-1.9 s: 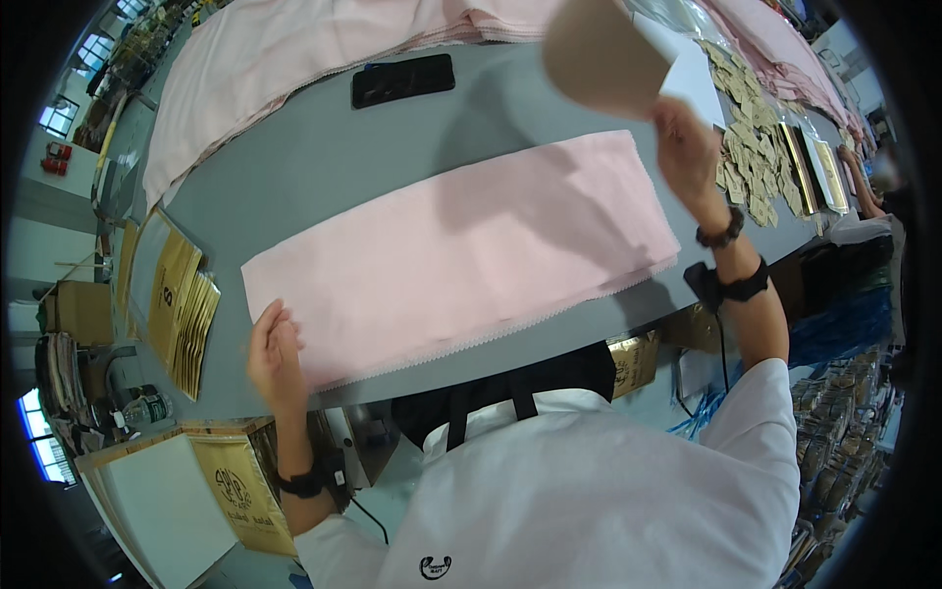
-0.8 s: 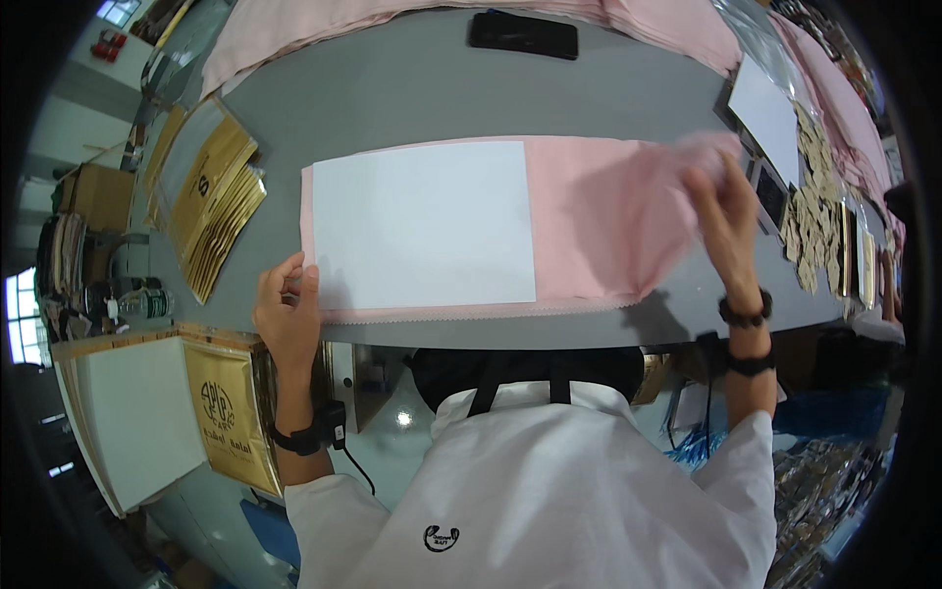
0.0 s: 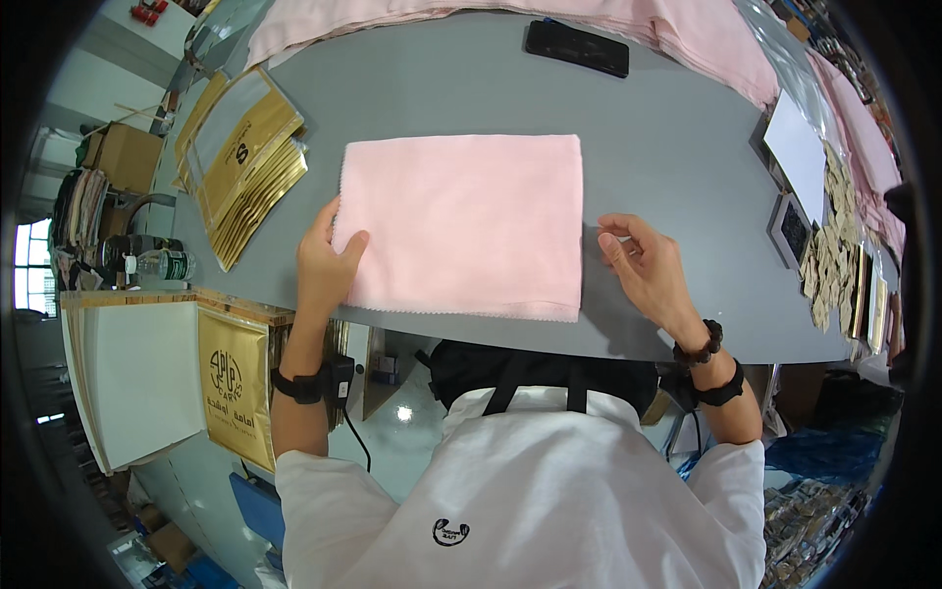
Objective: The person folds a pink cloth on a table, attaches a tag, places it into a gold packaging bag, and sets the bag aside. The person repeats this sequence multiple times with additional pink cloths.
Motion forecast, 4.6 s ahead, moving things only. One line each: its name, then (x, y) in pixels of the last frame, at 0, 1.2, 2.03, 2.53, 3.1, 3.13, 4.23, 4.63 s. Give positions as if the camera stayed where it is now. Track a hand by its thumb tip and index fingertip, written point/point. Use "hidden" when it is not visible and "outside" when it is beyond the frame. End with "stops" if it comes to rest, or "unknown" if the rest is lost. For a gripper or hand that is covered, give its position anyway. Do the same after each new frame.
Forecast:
pink cloth: (461, 225) (535, 207) (532, 209) (530, 208) (560, 216) stops
left hand: (364, 233)/(348, 201) (444, 239)/(429, 194) (448, 239)/(432, 193) (448, 239)/(432, 192) (449, 240)/(436, 194) (449, 240)/(435, 194) (454, 242)/(449, 199) unknown
right hand: (602, 234)/(603, 224) (636, 284)/(637, 268) (605, 283)/(601, 265) (623, 267)/(617, 242) (667, 299)/(657, 246) (662, 285)/(657, 238) (798, 263)/(799, 259) (819, 265)/(817, 267)

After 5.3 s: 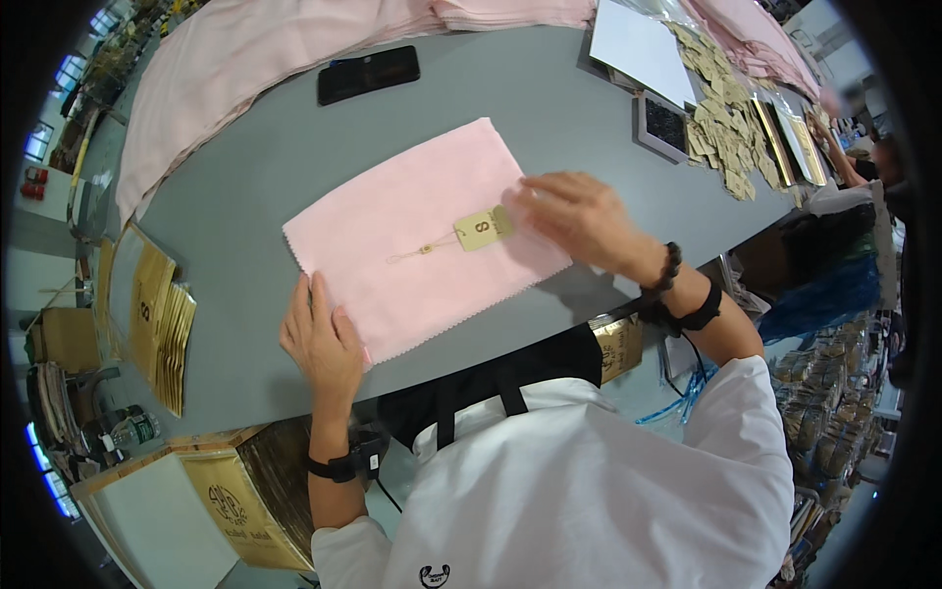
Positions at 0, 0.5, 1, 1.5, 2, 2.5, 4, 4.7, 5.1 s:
gold hang tag with string: (481, 228) (481, 228) (481, 228) (481, 228) (481, 228) (481, 228) hidden (446, 253) (434, 267)
small safety pin: hidden hidden hidden (436, 303) (430, 319) (423, 313) (384, 286) (384, 322) (367, 346)
left hand: (336, 312)/(315, 276) (334, 312)/(314, 275) (332, 313)/(311, 279) (428, 316)/(423, 309) (430, 323)/(426, 319) (419, 317)/(416, 317) (372, 299)/(372, 298) (354, 357)/(351, 347) (358, 358)/(354, 354)
right hand: (540, 213)/(527, 198) (648, 128)/(651, 125) (658, 105)/(659, 111) (453, 298)/(444, 289) (441, 318)/(433, 314) (441, 321)/(445, 311) (410, 273)/(410, 266) (397, 320)/(396, 317) (381, 341)/(381, 337)

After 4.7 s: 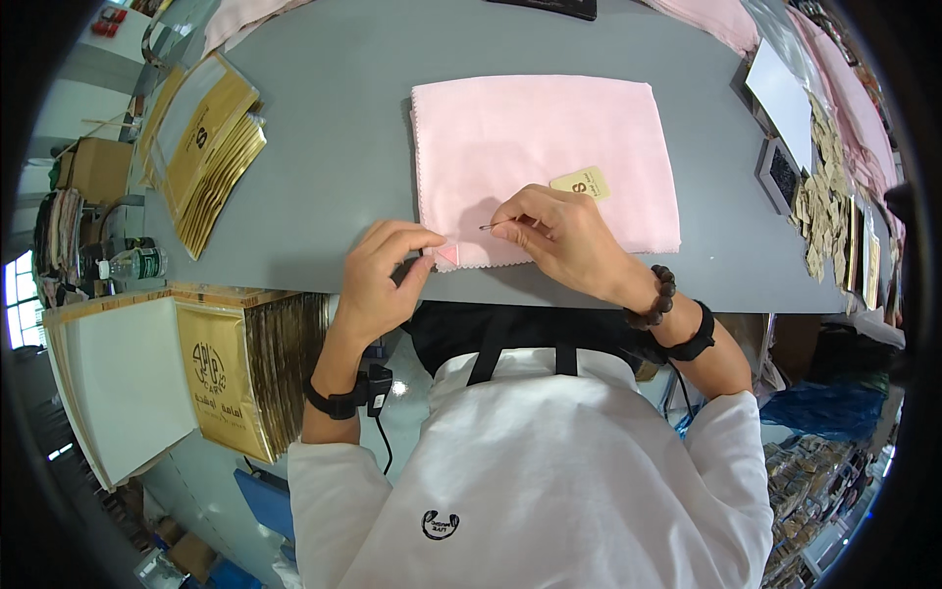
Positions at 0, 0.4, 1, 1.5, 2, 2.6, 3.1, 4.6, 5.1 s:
pink cloth: (542, 168) (543, 163) (541, 162) (540, 161) (536, 165) (618, 129) stops
gold hang tag with string: (580, 186) (561, 194) (551, 196) (620, 167) stops
small safety pin: (487, 227) (455, 246) (450, 242) (445, 245) hidden hidden hidden hidden hidden
gold packaging bag: (197, 125) (197, 125) (197, 125) (197, 125) (197, 125) (189, 132) (187, 148) (324, 139) (333, 140)
left hand: (433, 252)/(437, 240) (437, 255)/(436, 248) (440, 250)/(438, 246) (435, 251)/(443, 252) (405, 246)/(408, 247) (199, 196)/(194, 188) (215, 190)/(214, 185) (389, 194)/(389, 189) (398, 195)/(392, 191)
right hand: (503, 230)/(503, 227) (473, 246)/(473, 241) (461, 251)/(457, 235) (470, 256)/(453, 236) (456, 260)/(439, 252) (529, 183)/(525, 173) (497, 199)/(493, 168) (418, 194)/(406, 190) (415, 202)/(417, 195)

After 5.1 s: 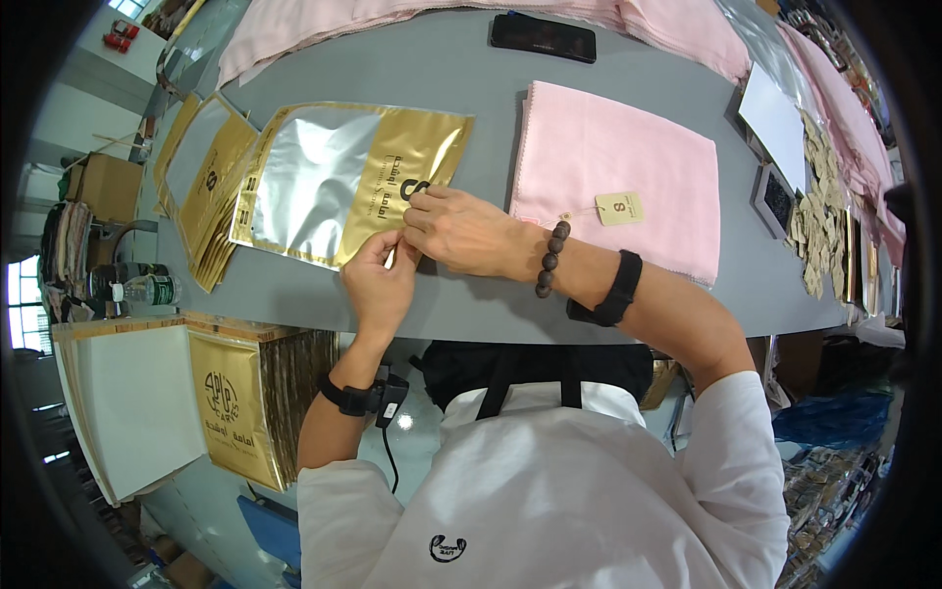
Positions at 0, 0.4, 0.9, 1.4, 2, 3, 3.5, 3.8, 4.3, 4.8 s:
pink cloth: (620, 177) (620, 177) (620, 177) (614, 188) (582, 251) (578, 225) (574, 244) (550, 309) (549, 300) (548, 291)
gold hang tag with string: (620, 208) (620, 208) (620, 208) (620, 208) (589, 281) (539, 247) (534, 290) (516, 320) hidden hidden
gold packaging bag: (349, 184) (353, 187) (364, 177) (386, 135) (429, 128) (408, 138) (405, 212) (422, 204) (462, 166) (449, 163)
left hand: (411, 238)/(405, 234) (408, 236)/(401, 232) (424, 256)/(417, 237) (441, 189)/(433, 179) (456, 201)/(451, 190) (440, 236)/(428, 238) (474, 145)/(468, 137) (546, 195)/(543, 175) (488, 285)/(486, 279) (487, 281)/(482, 277)
right hand: (427, 245)/(429, 239) (437, 255)/(430, 245) (473, 158)/(473, 141) (554, 128)/(556, 104) (496, 208)/(498, 187) (455, 238)/(442, 197) (460, 274)/(435, 248) (483, 298)/(467, 275) (468, 242)/(459, 217) (515, 228)/(508, 192)

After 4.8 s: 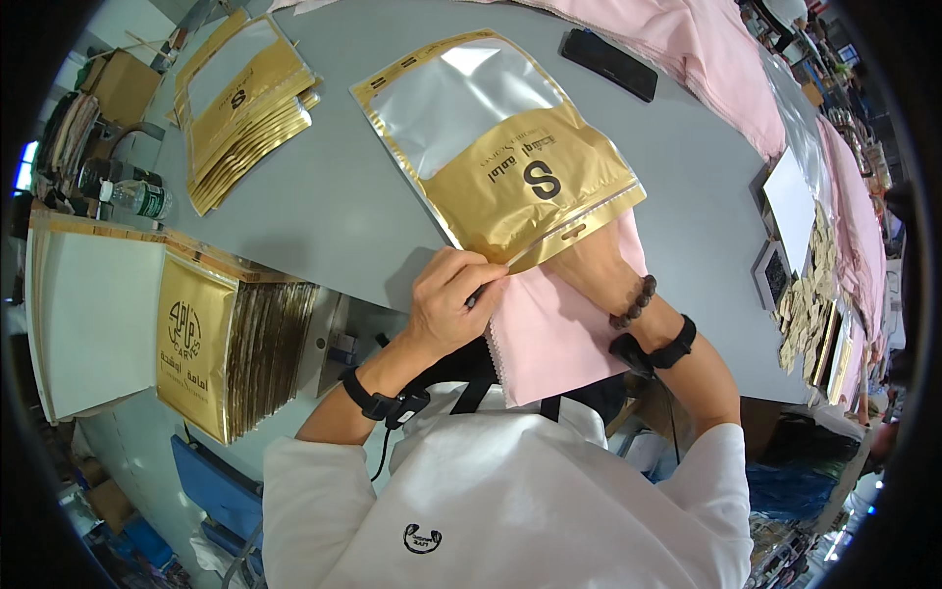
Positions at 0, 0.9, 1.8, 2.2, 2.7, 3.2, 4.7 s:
pink cloth: (556, 302) (548, 277) (533, 256) (531, 256) (533, 252) (487, 124) (495, 161)
gold hang tag with string: hidden hidden hidden hidden hidden (444, 104) (467, 128)
gold packaging bag: (497, 152) (470, 153) (488, 138) (494, 139) (483, 136) (495, 173) (500, 222)
left hand: (501, 277)/(499, 271) (501, 283)/(496, 278) (471, 326)/(474, 322) (508, 324)/(510, 302) (514, 293)/(510, 254) (511, 312)/(504, 290) (403, 312)/(417, 307)
right hand: (535, 233)/(538, 197) (510, 180)/(500, 149) (551, 335)/(538, 309) (566, 322)/(553, 303) (586, 315)/(559, 270) (502, 273)/(491, 249) (602, 298)/(589, 311)

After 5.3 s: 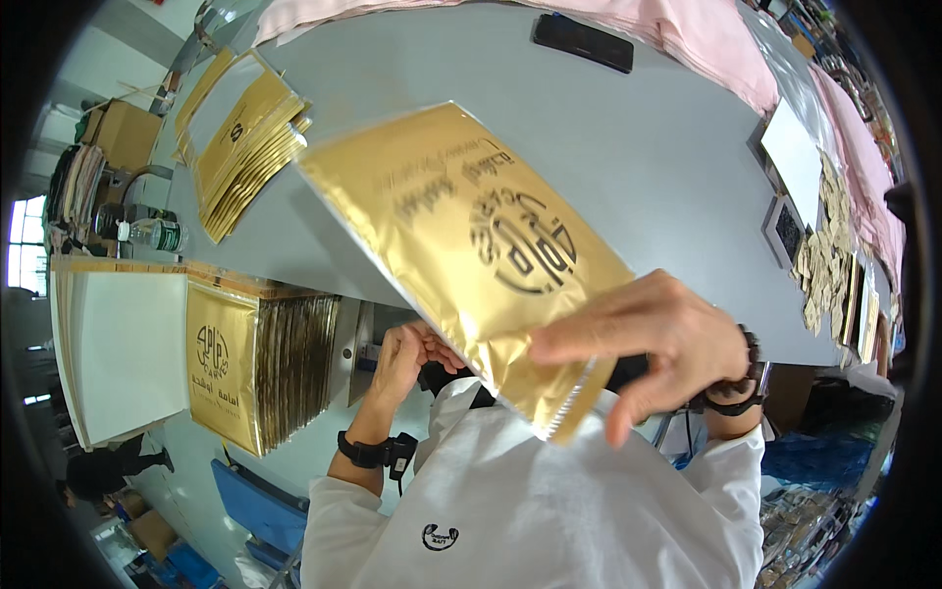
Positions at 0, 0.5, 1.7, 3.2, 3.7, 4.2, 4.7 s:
gold packaging bag: (478, 258) (363, 291) (215, 328) stops
pink cloth: (662, 22) (662, 22) (662, 22) outside outside outside outside
left hand: (404, 327)/(453, 334) (365, 338)/(355, 323) (296, 248)/(325, 270) outside outside outside (339, 6)/(338, 14)
right hand: (602, 443)/(548, 358) (571, 282)/(561, 267) (675, 92)/(674, 93) (681, 13)/(683, 12) (693, 38)/(704, 26) (816, 163)/(818, 146) (882, 309)/(879, 304)

